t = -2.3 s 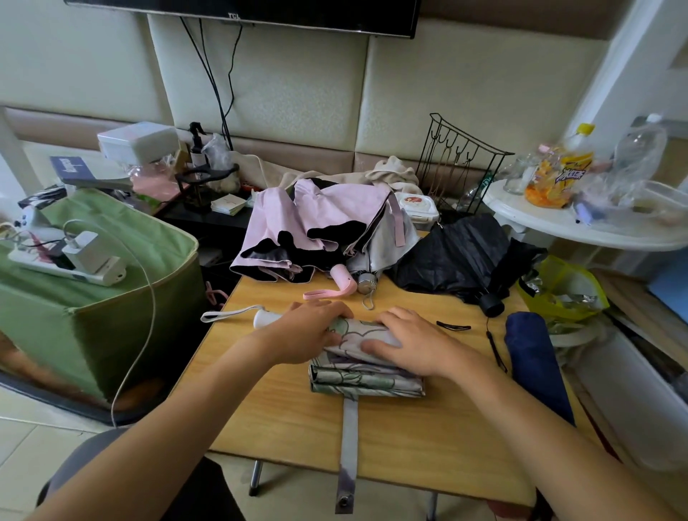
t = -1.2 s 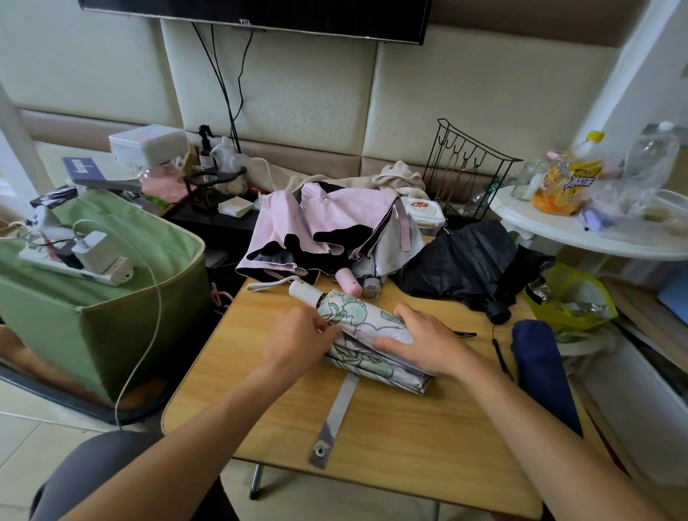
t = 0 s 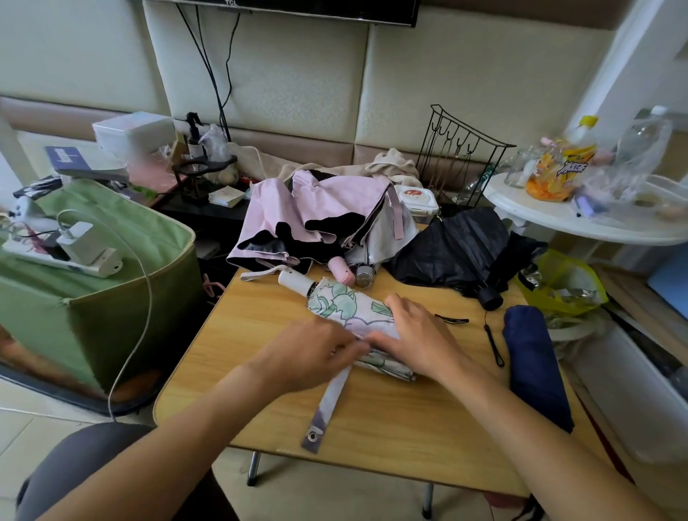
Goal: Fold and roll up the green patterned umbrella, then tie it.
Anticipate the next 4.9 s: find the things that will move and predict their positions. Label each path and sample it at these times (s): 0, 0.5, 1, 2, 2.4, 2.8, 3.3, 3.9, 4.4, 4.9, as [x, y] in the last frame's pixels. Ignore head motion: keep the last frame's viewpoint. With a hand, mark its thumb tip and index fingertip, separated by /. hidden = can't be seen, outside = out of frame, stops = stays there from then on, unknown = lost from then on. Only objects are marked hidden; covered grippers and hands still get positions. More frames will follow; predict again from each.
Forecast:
green patterned white umbrella: [353, 322] [351, 335] [346, 342] [343, 338] [345, 341] [344, 333] [349, 323] [345, 324] [348, 306] [339, 306]
left hand: [370, 344]/[355, 351] [347, 324]/[361, 303] [353, 334]/[346, 328] [346, 355]/[345, 320] [343, 364]/[345, 335] [339, 362]/[335, 345] [359, 334]/[348, 304] [350, 356]/[338, 338] [350, 336]/[354, 340] [342, 332]/[344, 333]
right hand: [364, 334]/[389, 314] [357, 343]/[379, 318] [355, 351]/[368, 334] [350, 370]/[368, 330] [353, 363]/[367, 321] [368, 356]/[372, 311] [366, 352]/[381, 325] [364, 352]/[368, 284] [355, 316]/[338, 301] [355, 317]/[356, 338]

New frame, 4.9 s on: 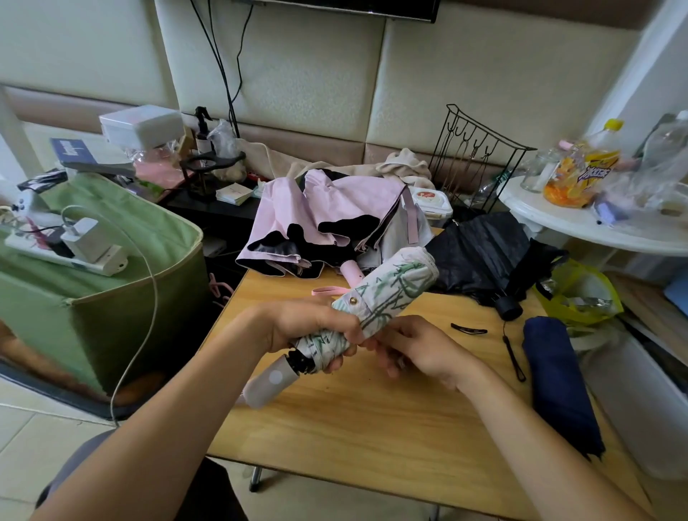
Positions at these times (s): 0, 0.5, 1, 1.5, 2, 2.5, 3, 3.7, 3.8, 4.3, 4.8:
green patterned white umbrella: [355, 315] [349, 316] [341, 314] [345, 320] [346, 331] [344, 327] [349, 330] [351, 329] [352, 329] [348, 328] [372, 340]
left hand: [360, 343]/[360, 343] [367, 336]/[366, 321] [357, 327]/[355, 328] [368, 334]/[362, 336] [363, 353]/[357, 345] [365, 344]/[350, 341] [364, 346]/[356, 342] [365, 345]/[357, 340] [366, 347]/[358, 339] [371, 299]/[366, 321] [388, 341]/[379, 342]
right hand: [371, 326]/[372, 349] [381, 304]/[380, 317] [387, 322]/[373, 315] [372, 325]/[362, 325] [367, 329]/[360, 322] [361, 321]/[357, 311] [362, 319]/[378, 311] [355, 320]/[388, 304] [356, 322]/[385, 304] [368, 302]/[380, 295] [377, 296]/[386, 303]

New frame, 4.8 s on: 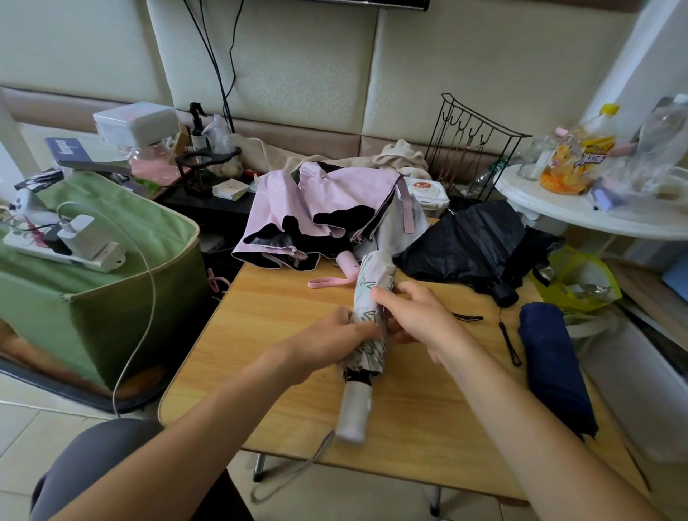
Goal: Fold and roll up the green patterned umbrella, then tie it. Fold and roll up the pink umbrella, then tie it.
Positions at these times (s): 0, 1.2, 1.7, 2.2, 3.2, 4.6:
green patterned white umbrella: [368, 328] [516, 364] [515, 364] [516, 373] [523, 353] [523, 353]
pink umbrella with black lining: [320, 213] [320, 213] [320, 213] [320, 213] [320, 213] [358, 345]
left hand: [383, 328]/[375, 330] [566, 378]/[519, 347] [574, 394]/[508, 349] [394, 313]/[392, 291] [244, 232]/[249, 241] [351, 303]/[355, 284]
right hand: [372, 285]/[382, 292] [515, 315]/[553, 313] [497, 326]/[545, 310] [493, 292]/[513, 276] [333, 259]/[344, 232] [359, 275]/[356, 270]

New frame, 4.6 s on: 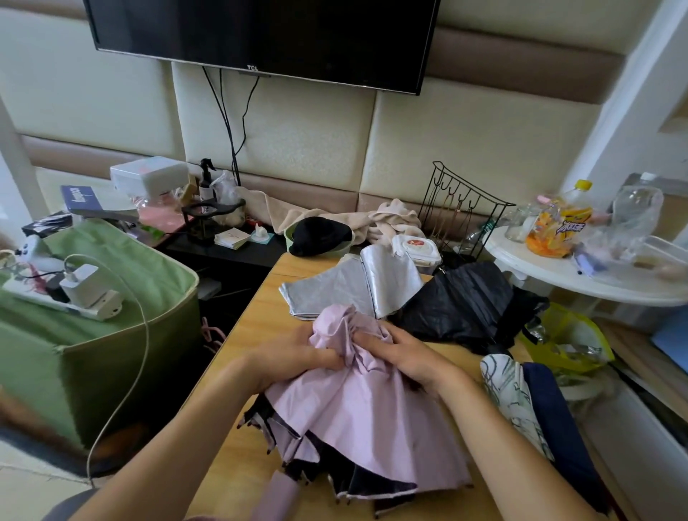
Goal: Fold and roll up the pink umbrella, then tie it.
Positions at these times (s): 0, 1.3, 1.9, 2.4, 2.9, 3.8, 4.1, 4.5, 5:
pink umbrella with black lining: [349, 408] [352, 356] [344, 342] [343, 350] [339, 354] [342, 374] stops
left hand: [344, 367]/[348, 346] [400, 478]/[379, 392] [342, 356]/[339, 364] [361, 389]/[349, 294] [293, 369]/[277, 345] [295, 325]/[307, 340] [352, 336]/[338, 317] [314, 325]/[311, 332] [321, 299]/[328, 321]
right hand: [353, 338]/[350, 331] [401, 350]/[415, 363] [376, 405]/[383, 335] [389, 338]/[396, 361] [372, 399]/[374, 358] [385, 356]/[375, 368] [400, 332]/[394, 357] [391, 340]/[396, 340] [384, 344]/[402, 349]

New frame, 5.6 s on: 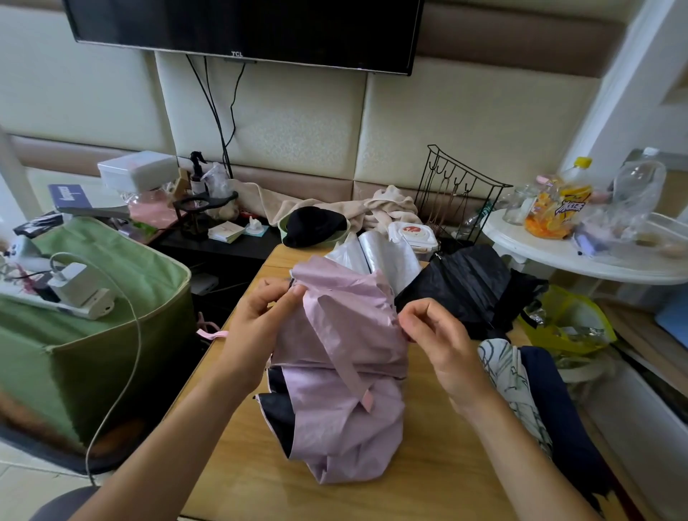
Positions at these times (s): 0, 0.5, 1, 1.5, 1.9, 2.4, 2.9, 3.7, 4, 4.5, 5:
left hand: [302, 284]/[306, 301] [306, 287]/[319, 298] [295, 278]/[311, 288] [297, 279]/[311, 294] [286, 286]/[289, 320] [332, 367]/[349, 360] [315, 301]/[321, 311] [354, 402]/[342, 397] [351, 347]/[344, 352] [325, 342]/[312, 343] [323, 332]/[317, 325]
right hand: [398, 319]/[398, 325] [391, 317]/[398, 319] [389, 324]/[410, 333] [381, 325]/[383, 327] [389, 318]/[394, 329] [390, 315]/[406, 311] [360, 371]/[369, 348] [387, 382]/[385, 375] [381, 370]/[385, 375] [406, 325]/[404, 338] [404, 330]/[396, 327]

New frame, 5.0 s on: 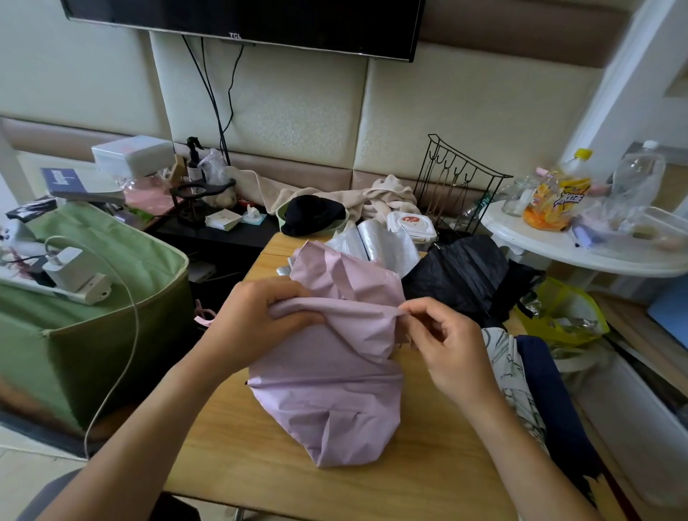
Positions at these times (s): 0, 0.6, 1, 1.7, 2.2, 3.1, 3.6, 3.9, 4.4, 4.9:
left hand: [323, 318]/[317, 311] [331, 316]/[337, 332] [348, 375]/[355, 359] [330, 332]/[334, 296] [305, 282]/[308, 292] [301, 291]/[314, 277] [307, 288]/[304, 267] [297, 287]/[296, 266] [288, 304]/[301, 278] [343, 320]/[348, 314]
right hand: [403, 317]/[396, 314] [372, 391]/[373, 381] [390, 366]/[396, 344] [390, 315]/[387, 283] [384, 322]/[381, 317] [392, 306]/[388, 286] [396, 304]/[401, 285] [391, 299]/[389, 291] [386, 300]/[387, 294] [391, 307]/[385, 297]

